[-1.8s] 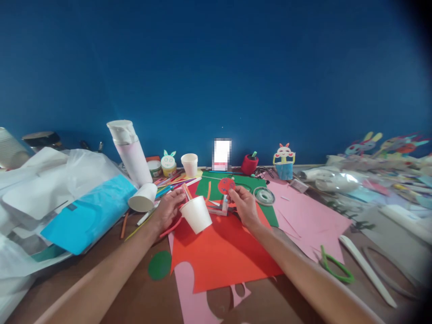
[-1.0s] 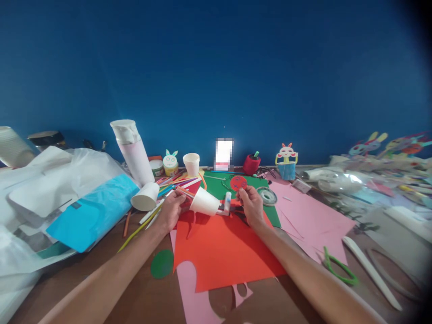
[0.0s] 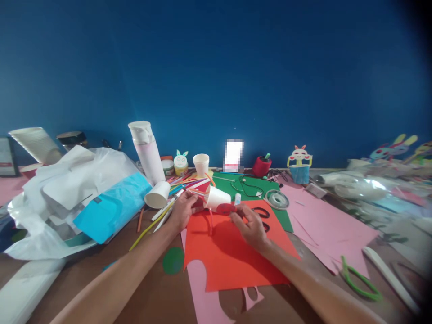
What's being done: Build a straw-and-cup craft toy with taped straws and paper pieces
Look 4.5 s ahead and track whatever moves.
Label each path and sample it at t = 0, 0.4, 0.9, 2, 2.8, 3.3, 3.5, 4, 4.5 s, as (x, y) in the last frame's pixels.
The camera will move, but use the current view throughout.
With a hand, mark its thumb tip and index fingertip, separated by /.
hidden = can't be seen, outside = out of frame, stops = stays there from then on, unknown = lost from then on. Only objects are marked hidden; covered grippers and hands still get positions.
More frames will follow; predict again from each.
red paper circle with drawn face: (226, 210) (215, 227) (215, 229) (215, 227) (223, 211) (228, 230) (231, 242) (228, 244) (224, 254)
white glue stick: (238, 201) (238, 201) (238, 201) (238, 201) (238, 201) (238, 201) (239, 207) (236, 204) (232, 214)
left hand: (199, 195)/(197, 194) (200, 197)/(200, 191) (201, 195)/(202, 193) (195, 193)/(195, 194) (216, 211)/(216, 205) (220, 228)/(228, 232) (222, 236)/(232, 241) (220, 236)/(230, 235) (221, 221)/(218, 222)
right hand: (233, 214)/(232, 214) (226, 228)/(223, 228) (226, 230)/(222, 229) (225, 227)/(221, 228) (230, 214)/(231, 223) (250, 204)/(237, 199) (246, 207)/(235, 202) (241, 207)/(236, 202) (237, 214)/(229, 214)

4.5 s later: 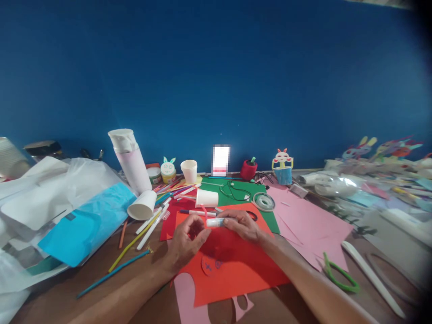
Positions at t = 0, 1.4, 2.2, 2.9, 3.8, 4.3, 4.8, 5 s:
red paper circle with drawn face: (213, 265) (213, 265) (213, 265) (213, 265) (214, 268) (217, 246) (213, 246) (214, 249)
white glue stick: (215, 222) (210, 221) (205, 219) (213, 221) (229, 225) (235, 219) (233, 227) (231, 233)
left hand: (208, 229)/(205, 230) (206, 225)/(204, 220) (203, 221)/(201, 215) (209, 223)/(207, 215) (217, 283)/(218, 263) (211, 238)/(211, 248) (204, 237)/(208, 240) (206, 249)/(211, 245)
right hand: (224, 221)/(216, 220) (222, 224)/(215, 216) (221, 218)/(219, 225) (218, 227)/(214, 216) (232, 218)/(229, 221) (237, 214)/(231, 216) (229, 226)/(228, 225) (226, 233)/(226, 235)

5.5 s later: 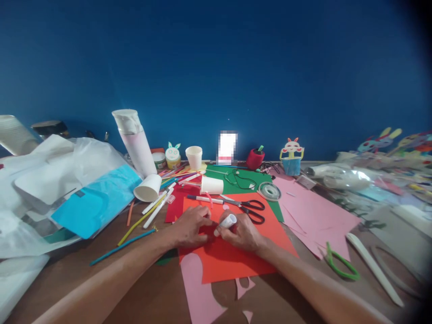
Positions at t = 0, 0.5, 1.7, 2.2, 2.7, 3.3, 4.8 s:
left hand: (209, 237)/(214, 233) (208, 237)/(213, 233) (206, 232)/(209, 232) (203, 230)/(207, 232) (203, 228)/(205, 232) (199, 226)/(206, 231) (204, 226)/(210, 231)

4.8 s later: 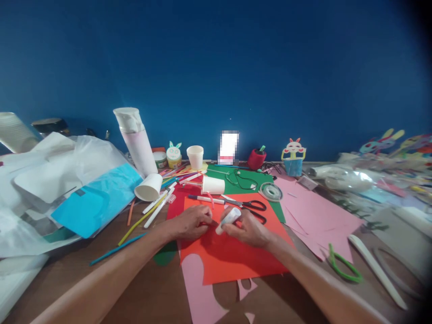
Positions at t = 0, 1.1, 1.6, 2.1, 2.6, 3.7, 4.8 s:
red paper circle with drawn face: (213, 232) (215, 232) (219, 239) (215, 233) (212, 235) stops
white glue stick: (228, 220) (230, 219) (233, 212) (232, 215) (223, 225) (217, 232) (219, 229)
left hand: (205, 226)/(212, 231) (213, 232)/(213, 231) (212, 250)/(214, 256) (208, 231)/(211, 236) (203, 227)/(210, 233) (199, 225)/(207, 235) (198, 224)/(207, 234)
right hand: (225, 226)/(221, 232) (225, 224)/(221, 228) (230, 212)/(228, 214) (227, 217)/(226, 217) (218, 232)/(215, 233) (215, 236)/(213, 235) (215, 235)/(214, 233)

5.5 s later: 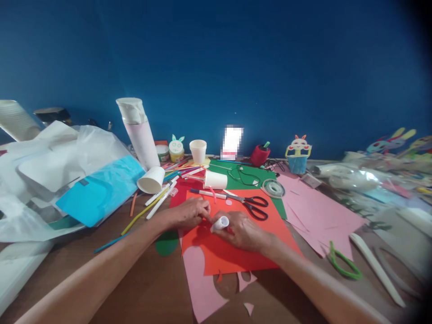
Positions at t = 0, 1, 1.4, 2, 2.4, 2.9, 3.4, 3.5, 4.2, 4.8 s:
white glue stick: hidden (221, 221) (222, 223) (222, 223) (219, 224) (222, 223) (220, 226) (219, 223) (233, 208) (244, 193)

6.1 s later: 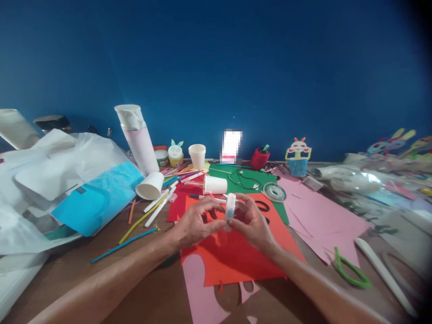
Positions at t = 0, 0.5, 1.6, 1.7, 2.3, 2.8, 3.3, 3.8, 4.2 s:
white glue stick: (230, 209) (215, 207) (213, 210) (213, 211) stops
left hand: (228, 223)/(226, 213) (216, 207)/(217, 203) (216, 212)/(216, 207) (217, 213)/(217, 207) (218, 214)/(218, 207) (218, 214)/(218, 206) stops
right hand: (228, 220)/(234, 199) (234, 213)/(221, 216) (228, 217)/(224, 228) (227, 218)/(225, 231) (227, 219)/(228, 229) (229, 218)/(229, 230) (228, 218)/(226, 225) (227, 219)/(227, 223) (223, 221)/(228, 218)

